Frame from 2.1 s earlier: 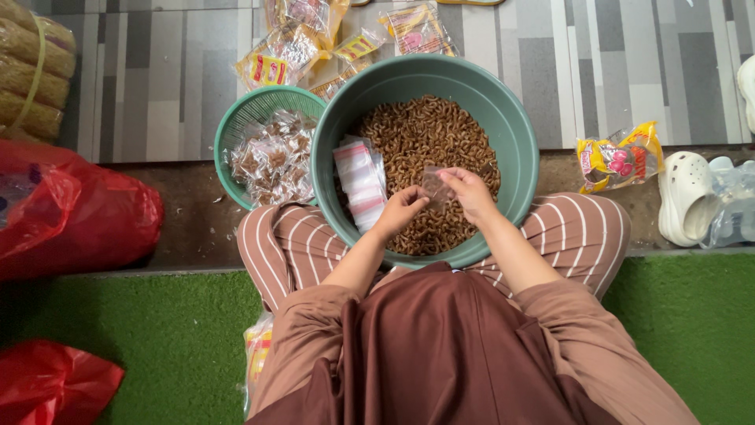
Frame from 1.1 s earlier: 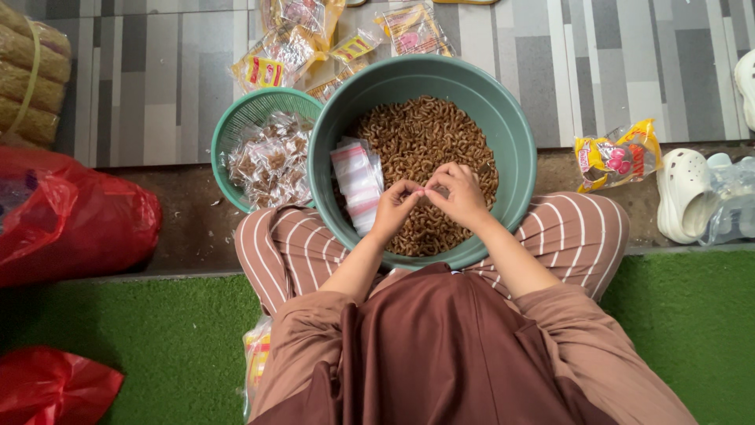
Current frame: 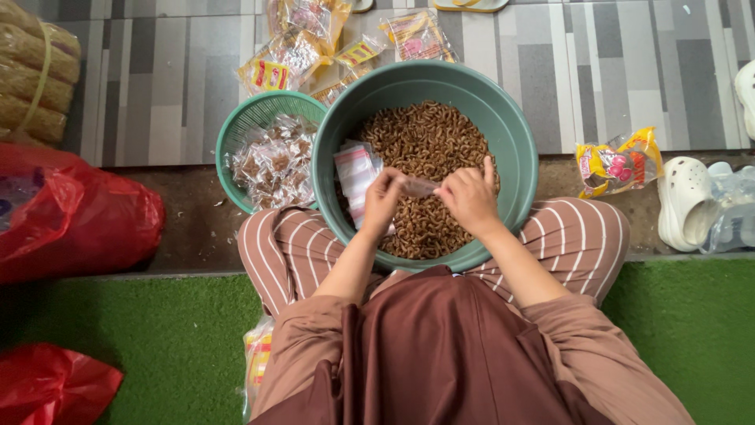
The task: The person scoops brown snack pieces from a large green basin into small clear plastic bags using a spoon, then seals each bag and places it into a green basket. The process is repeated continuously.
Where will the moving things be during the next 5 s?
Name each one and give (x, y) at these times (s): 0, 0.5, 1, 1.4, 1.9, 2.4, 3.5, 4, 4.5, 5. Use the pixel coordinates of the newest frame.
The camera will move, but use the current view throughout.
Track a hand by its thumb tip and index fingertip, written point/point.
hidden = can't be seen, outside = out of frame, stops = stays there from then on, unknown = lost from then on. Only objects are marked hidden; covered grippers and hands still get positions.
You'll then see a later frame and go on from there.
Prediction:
small clear zip bag: (419, 188) (304, 140) hidden hidden hidden hidden hidden hidden hidden hidden
small clear zip bag: hidden hidden hidden (361, 163) (419, 187) (435, 181) (411, 185) (437, 204) (411, 180) (410, 181)
metal spoon: hidden hidden (485, 171) (485, 171) (485, 171) (485, 171) (485, 171) (485, 171) (479, 173) (481, 156)
left hand: (399, 176)/(400, 176) (312, 137)/(305, 127) (357, 170)/(360, 157) (354, 160)/(356, 161) (404, 176)/(417, 176) (419, 190)/(416, 191) (428, 192)/(420, 199) (435, 219)/(444, 183) (423, 189)/(409, 168) (424, 192)/(399, 162)
right hand: (438, 190)/(448, 190) (448, 191)/(451, 183) (443, 202)/(443, 190) (443, 204)/(443, 194) (441, 185)/(433, 186) (433, 198)/(435, 199) (436, 199)/(430, 194) (433, 214)/(433, 203) (476, 176)/(494, 167) (493, 141)/(488, 145)

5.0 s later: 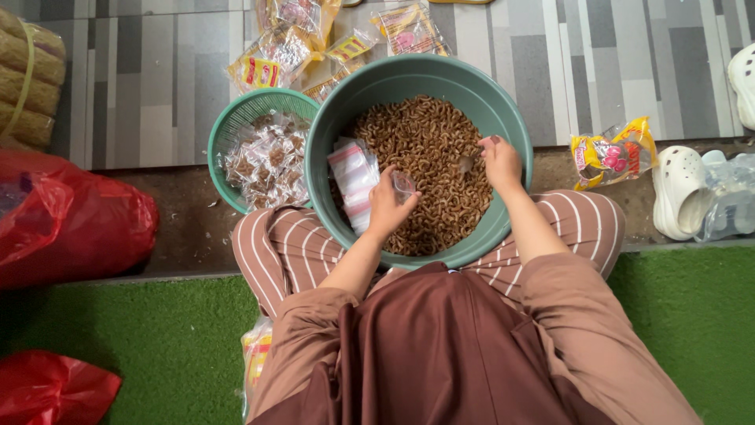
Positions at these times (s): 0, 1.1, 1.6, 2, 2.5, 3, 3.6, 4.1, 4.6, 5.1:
small clear zip bag: (403, 184) (404, 188) (407, 191) (414, 192) (404, 200) (394, 190) (410, 182) (419, 183) (421, 191) (417, 190)
metal spoon: (474, 157) (469, 164) (474, 163) (444, 172) (474, 163) (475, 173) hidden hidden hidden hidden
left hand: (418, 195)/(393, 165) (417, 198)/(403, 179) (420, 200)/(406, 182) (425, 206)/(409, 178) (401, 182)/(405, 164) (377, 175)/(408, 162) (433, 192)/(408, 159) (404, 172)/(404, 173) (417, 183)/(416, 184) (410, 179)/(412, 180)
right hand: (487, 141)/(482, 146) (487, 147)/(475, 158) (501, 143)/(486, 153) (459, 156)/(451, 165) (480, 151)/(481, 150) (480, 169)/(478, 168) (417, 194)/(418, 172) (433, 172)/(432, 157) (426, 185)/(429, 181) (423, 188)/(427, 185)

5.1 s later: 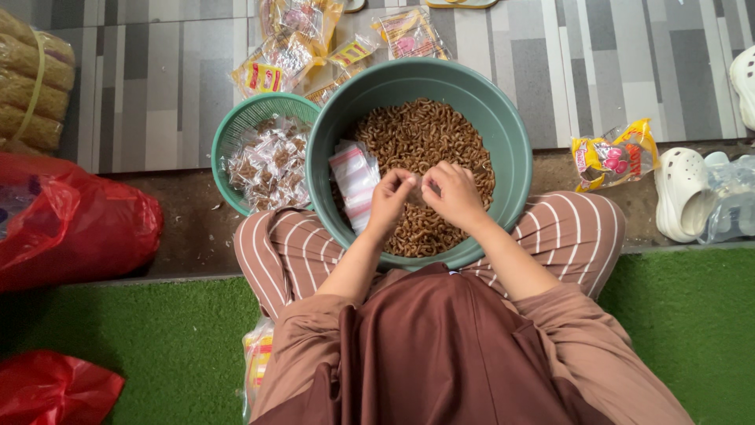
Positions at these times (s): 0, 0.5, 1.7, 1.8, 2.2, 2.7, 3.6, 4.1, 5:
small clear zip bag: hidden hidden hidden hidden hidden (349, 165) (408, 199) (423, 195) (420, 199)
left hand: (411, 181)/(413, 182) (403, 175)/(404, 174) (363, 189)/(358, 179) (357, 184)/(357, 181) (349, 179)/(348, 175) (357, 176)/(345, 175) (392, 182)/(381, 179) (423, 201)/(420, 206) (421, 201)/(418, 200)
right hand: (424, 190)/(428, 186) (433, 188)/(443, 186) (433, 235)/(433, 226) (434, 235)/(433, 225) (432, 235)/(432, 225) (432, 235)/(431, 226) (427, 199)/(424, 206) (425, 211)/(426, 209) (435, 202)/(430, 200)

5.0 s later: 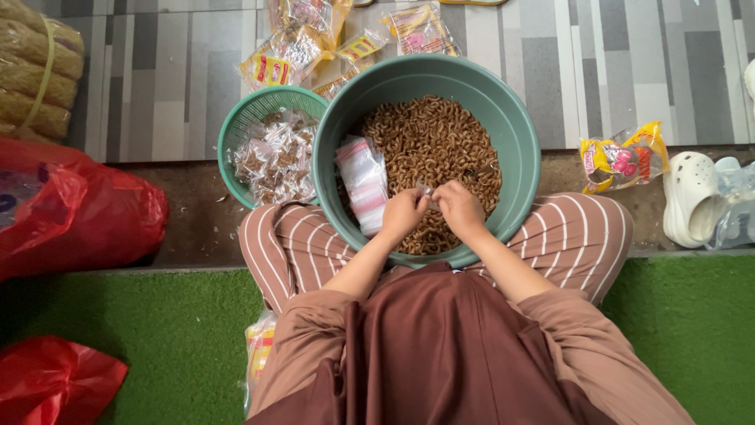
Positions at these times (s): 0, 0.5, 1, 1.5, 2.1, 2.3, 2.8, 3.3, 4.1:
small clear zip bag: (427, 196) (435, 194) (420, 190) (403, 182) (405, 183) (404, 182) (403, 183) (408, 186) (412, 185)
metal spoon: (475, 172) (475, 172) (475, 172) (476, 168) (462, 164) (464, 169) (463, 171) (469, 165) (456, 167)
left hand: (427, 197)/(424, 196) (439, 216)/(435, 194) (430, 200)/(423, 179) (418, 187)/(407, 172) (418, 188)/(408, 175) (418, 188)/(408, 175) (418, 189)/(408, 175) (418, 194)/(410, 182) (421, 200)/(415, 174)
right hand: (441, 199)/(436, 197) (444, 206)/(442, 187) (457, 190)/(465, 199) (480, 155)/(481, 155) (470, 142)/(463, 151) (475, 149)/(465, 158) (480, 150)/(469, 159) (495, 146)/(484, 155) (483, 147)/(471, 156)

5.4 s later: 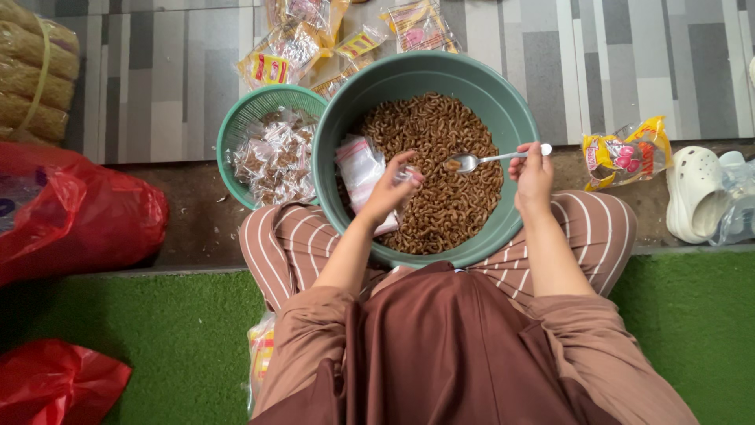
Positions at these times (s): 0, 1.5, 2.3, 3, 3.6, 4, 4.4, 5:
small clear zip bag: (407, 178) (414, 181) (419, 178) (430, 172) (431, 174) (430, 180) (417, 175) (397, 166)
left hand: (415, 185)/(413, 153) (430, 191)/(415, 150) (437, 192)/(414, 148) (435, 190)/(439, 175) (417, 171)/(417, 171) (425, 176)/(426, 177) (403, 163)/(405, 163) (376, 153)/(379, 155)
right hand: (537, 144)/(522, 150) (528, 144)/(516, 149) (429, 193)/(431, 177) (445, 165)/(444, 160) (439, 177)/(440, 163) (432, 181)/(437, 177) (436, 182)/(442, 181) (442, 177)/(446, 170)

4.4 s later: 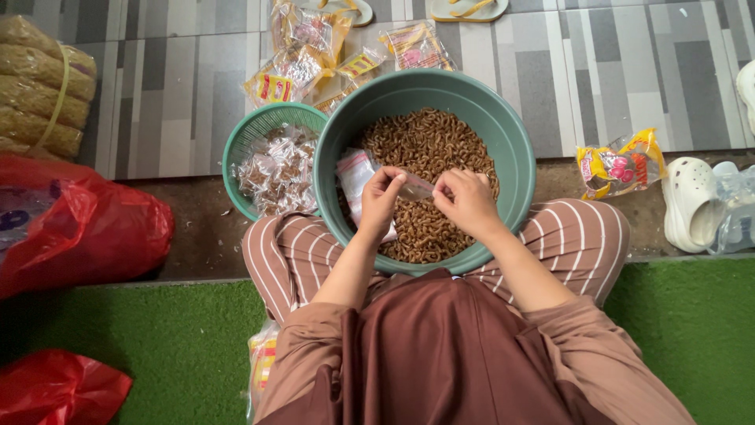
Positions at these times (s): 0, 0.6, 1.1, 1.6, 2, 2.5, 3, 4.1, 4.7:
small clear zip bag: (416, 188) (397, 179) (265, 147) hidden hidden hidden hidden hidden hidden
small clear zip bag: hidden hidden hidden hidden (359, 169) (416, 199) (420, 199) (428, 203) (428, 192)
left hand: (403, 176)/(405, 176) (377, 167)/(380, 168) (257, 153)/(252, 147) (381, 187)/(365, 164) (371, 175)/(368, 175) (400, 191)/(415, 186) (405, 192)/(402, 196) (431, 212)/(429, 210) (437, 215)/(432, 215)
right hand: (435, 194)/(440, 193) (440, 189)/(444, 182) (441, 207)/(442, 199) (441, 215)/(441, 207) (442, 216)/(442, 199) (440, 207)/(436, 211) (447, 198)/(440, 206) (436, 211)/(439, 215) (440, 199)/(432, 188)

